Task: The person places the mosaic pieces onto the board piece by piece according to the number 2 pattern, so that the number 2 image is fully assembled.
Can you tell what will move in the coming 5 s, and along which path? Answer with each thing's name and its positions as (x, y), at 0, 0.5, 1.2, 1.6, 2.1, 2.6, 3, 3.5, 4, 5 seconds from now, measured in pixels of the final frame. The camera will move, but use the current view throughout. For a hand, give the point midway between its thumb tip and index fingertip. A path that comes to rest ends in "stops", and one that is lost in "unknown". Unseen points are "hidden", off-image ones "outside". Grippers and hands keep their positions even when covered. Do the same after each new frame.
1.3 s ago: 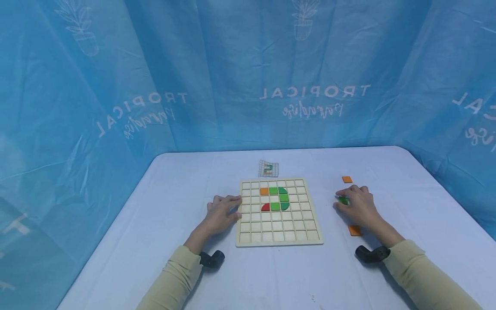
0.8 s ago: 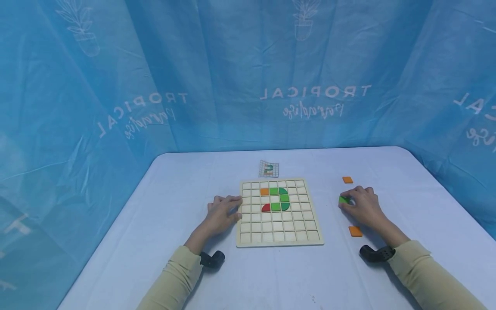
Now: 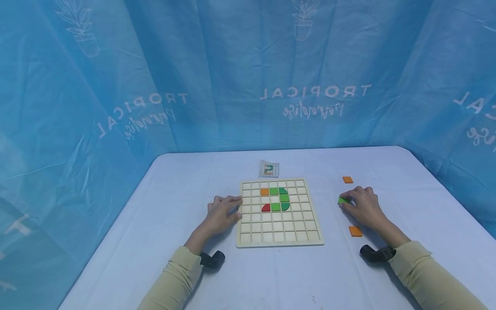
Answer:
green square mosaic tile: (343, 201) (333, 200) (303, 208) (287, 211) (275, 213) (267, 214) stops
right hand: (335, 200) (326, 200) (295, 207) (278, 211) (266, 213) (259, 214) (258, 215) (258, 215) (258, 214) (303, 186)

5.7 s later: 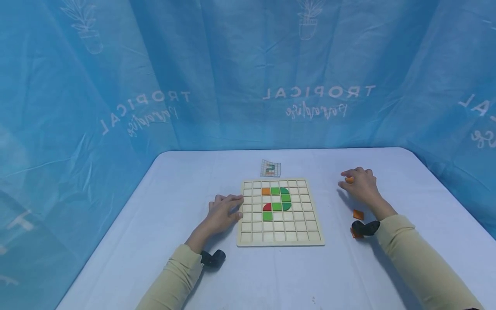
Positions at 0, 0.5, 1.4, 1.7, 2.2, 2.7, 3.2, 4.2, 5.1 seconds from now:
orange square mosaic tile: (350, 180) (350, 181) (350, 182) (350, 183) (350, 182) (348, 182) (327, 186) (282, 214) (268, 224)
right hand: (335, 179) (342, 179) (343, 182) (343, 183) (344, 183) (342, 182) (320, 187) (275, 213) (261, 223)

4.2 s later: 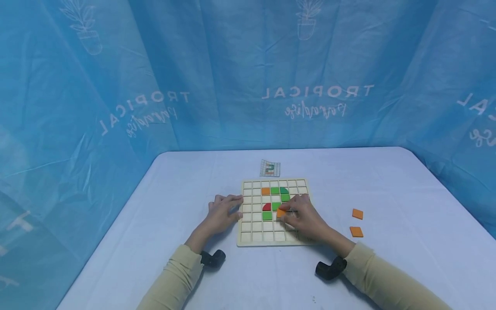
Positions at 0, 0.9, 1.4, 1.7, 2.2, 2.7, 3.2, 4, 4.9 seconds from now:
orange square mosaic tile: (281, 214) (268, 224) stops
right hand: (274, 213) (261, 223) (260, 224) (260, 225) (260, 224) (267, 219) (290, 218) (334, 222) (346, 231)

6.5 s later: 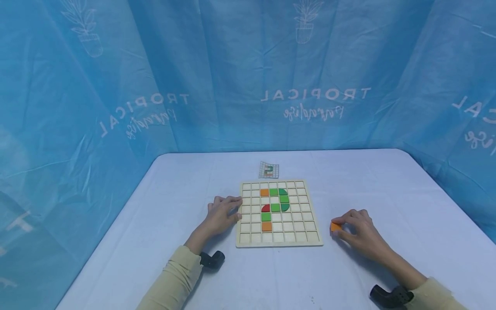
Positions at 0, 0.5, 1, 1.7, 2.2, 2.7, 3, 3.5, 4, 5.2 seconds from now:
orange square mosaic tile: (336, 227) (311, 225) (291, 226) (278, 225) stops
right hand: (326, 227) (302, 224) (282, 225) (270, 224) (269, 224) (269, 225) (271, 224) (295, 217) (322, 214) (350, 214)

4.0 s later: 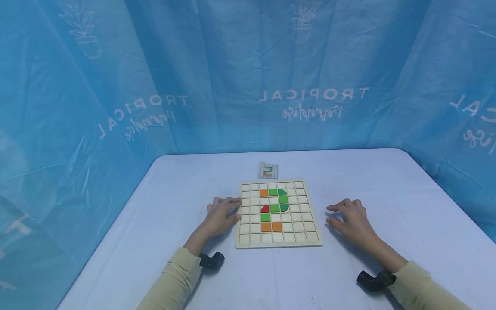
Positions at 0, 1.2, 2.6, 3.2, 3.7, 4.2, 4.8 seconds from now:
orange square mosaic tile: hidden (354, 214) (329, 217) (306, 222) (292, 226) (288, 226) (288, 226)
right hand: (321, 214) (349, 213) (323, 217) (297, 222) (284, 225) (280, 225) (280, 225)

